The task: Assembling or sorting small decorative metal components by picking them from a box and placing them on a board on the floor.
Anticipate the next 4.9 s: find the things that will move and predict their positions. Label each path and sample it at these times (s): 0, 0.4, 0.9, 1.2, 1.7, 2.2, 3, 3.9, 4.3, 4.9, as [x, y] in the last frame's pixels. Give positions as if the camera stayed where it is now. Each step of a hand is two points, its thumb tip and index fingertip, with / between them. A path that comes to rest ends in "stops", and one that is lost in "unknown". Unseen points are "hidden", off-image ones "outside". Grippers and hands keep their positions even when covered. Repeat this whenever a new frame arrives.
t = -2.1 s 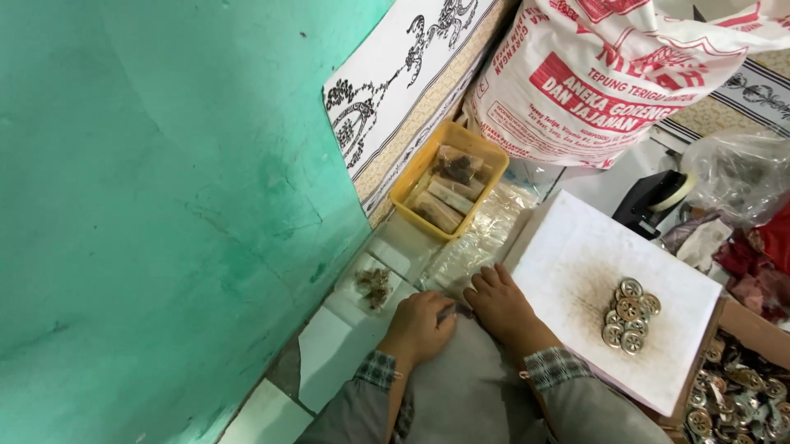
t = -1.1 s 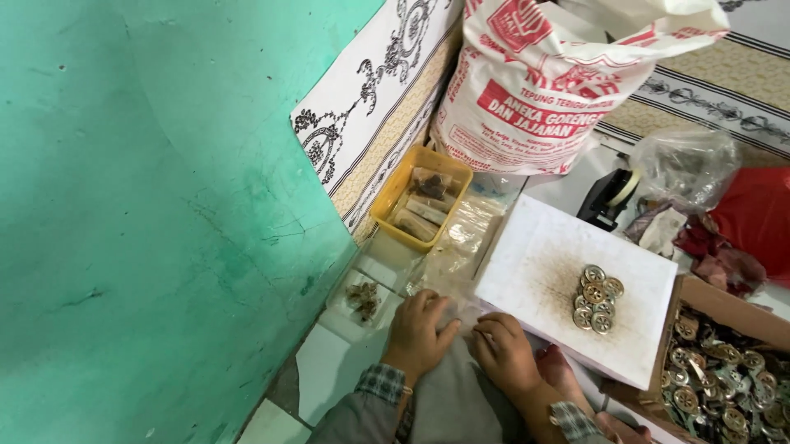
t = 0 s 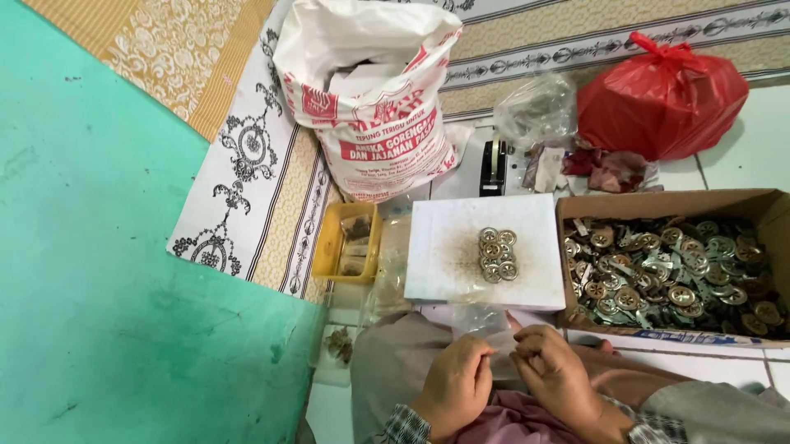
small clear plastic bag: [484, 333] [499, 335] [485, 340] [442, 334] [443, 323] [450, 305] [415, 292] [425, 283] [429, 286] [428, 290]
round silver metal disc: [507, 270] [507, 270] [507, 270] [493, 273] [480, 275] [493, 272] hidden hidden hidden hidden
left hand: [486, 363]/[490, 349] [485, 373]/[498, 366] [446, 363]/[463, 341] [418, 362]/[434, 342] [427, 331]/[438, 313] [428, 310]/[444, 289] [393, 296]/[402, 273] [401, 286]/[413, 264] [405, 292]/[416, 270] [405, 283]/[418, 265]
right hand: [515, 360]/[521, 352] [522, 380]/[519, 373] [506, 306]/[506, 298] [498, 280]/[511, 270] [497, 283]/[497, 273] [495, 282]/[491, 273] [483, 282]/[490, 277] [494, 262]/[499, 255] [493, 271]/[509, 261] [441, 277]/[430, 268]

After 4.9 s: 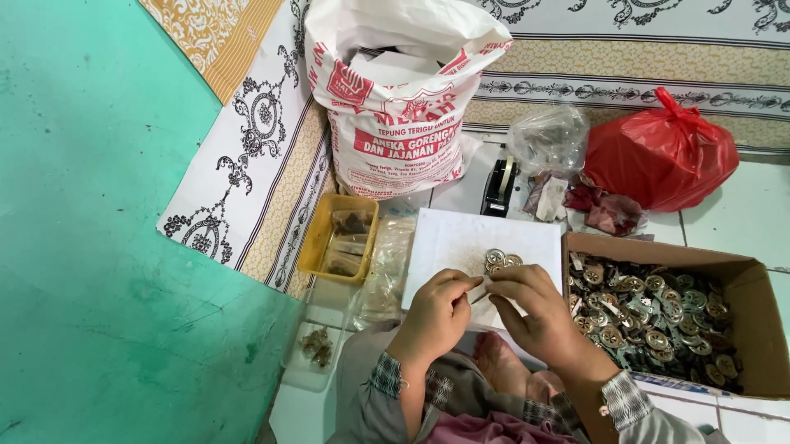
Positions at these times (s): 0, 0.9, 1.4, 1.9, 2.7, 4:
right hand: [497, 296]/[491, 287] [508, 280]/[513, 264] [510, 286]/[507, 277] [529, 270]/[529, 263] [527, 271]/[532, 262] [504, 291]/[508, 283]

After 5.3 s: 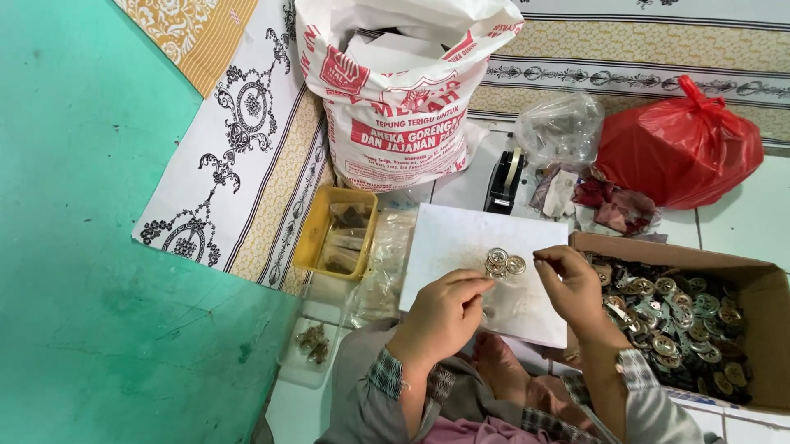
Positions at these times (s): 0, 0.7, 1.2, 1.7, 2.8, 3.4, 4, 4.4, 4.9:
small clear plastic bag: [501, 305] [488, 306] [491, 307] [487, 300] [481, 301] [471, 298] [481, 306] [477, 311] [475, 301]
left hand: [476, 298]/[490, 282] [462, 303]/[478, 286] [467, 300]/[483, 284] [462, 297]/[479, 277] [459, 287]/[476, 270] [448, 295]/[463, 271] [453, 300]/[470, 278] stops
right hand: [537, 265]/[535, 258] [525, 268]/[524, 259] [514, 287]/[516, 273] [496, 260]/[503, 246] [508, 274]/[507, 262] [498, 271]/[508, 253] [505, 294]/[512, 283] [515, 270]/[514, 260] [498, 278]/[504, 260]

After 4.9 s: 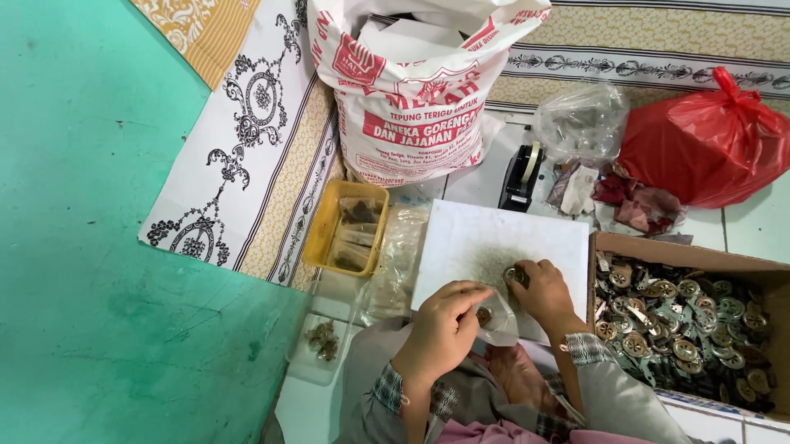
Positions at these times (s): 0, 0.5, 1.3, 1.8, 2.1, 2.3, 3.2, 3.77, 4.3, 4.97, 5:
small clear plastic bag: [496, 317] [503, 325] [549, 374] [593, 420] [583, 328] [585, 278] [538, 293] [534, 294] stops
left hand: [474, 311]/[490, 290] [472, 317]/[491, 297] [520, 372]/[505, 376] [569, 383]/[567, 402] [566, 282]/[585, 272] [570, 251]/[581, 247] [536, 292]/[548, 268] [530, 292]/[534, 260] [527, 306]/[532, 266] [525, 314]/[529, 274] [524, 314]/[529, 276]
right hand: [514, 284]/[520, 265] [531, 302]/[534, 297] [566, 352]/[576, 351] [628, 411]/[626, 410] [619, 299]/[620, 269] [622, 259]/[626, 245] [546, 293]/[548, 268] [534, 293]/[538, 264] [531, 293]/[538, 263] [536, 335]/[538, 299] [536, 337]/[539, 301]

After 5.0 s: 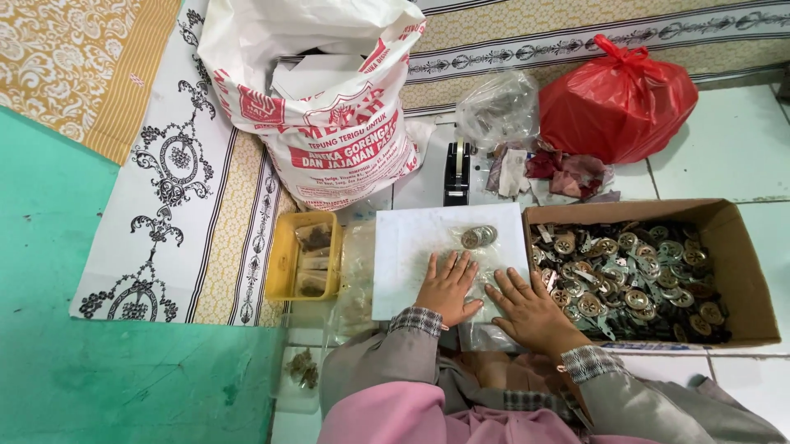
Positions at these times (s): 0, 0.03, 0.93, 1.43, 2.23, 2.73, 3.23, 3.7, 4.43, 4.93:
left hand: [479, 303]/[475, 264] [478, 304]/[475, 266] [464, 335]/[472, 317] [470, 313]/[466, 313] [470, 323]/[469, 314] [471, 319]/[467, 317] [465, 330]/[461, 321] [455, 311]/[457, 297] [470, 324]/[466, 317] [465, 312]/[466, 312]
right hand: [494, 321]/[489, 285] [494, 323]/[490, 287] [511, 340]/[504, 317] [507, 312]/[515, 316] [501, 322]/[501, 303] [499, 322]/[499, 309] [500, 319]/[497, 313] [497, 310]/[500, 298] [489, 318]/[494, 305] [497, 322]/[496, 308]

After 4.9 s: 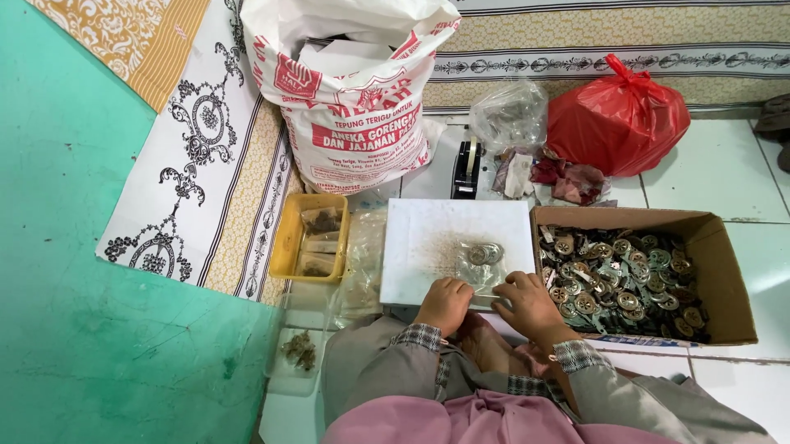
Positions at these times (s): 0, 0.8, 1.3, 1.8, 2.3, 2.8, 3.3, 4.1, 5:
small clear plastic bag: [480, 271] [478, 285] [479, 284] [477, 283] [481, 285] [482, 295] stops
left hand: [469, 293]/[469, 294] [458, 294]/[456, 277] [487, 325]/[481, 287] [482, 325]/[478, 286] [470, 290]/[468, 270] [471, 325]/[469, 322] [472, 318]/[471, 314] [479, 310]/[474, 316] [465, 294]/[463, 288]
right hand: [497, 306]/[497, 293] [494, 294]/[499, 279] [500, 285]/[504, 274] [480, 315]/[488, 275] [491, 290]/[493, 269] [507, 325]/[504, 320] [504, 314]/[499, 310] [486, 327]/[494, 315] [499, 297]/[501, 290]

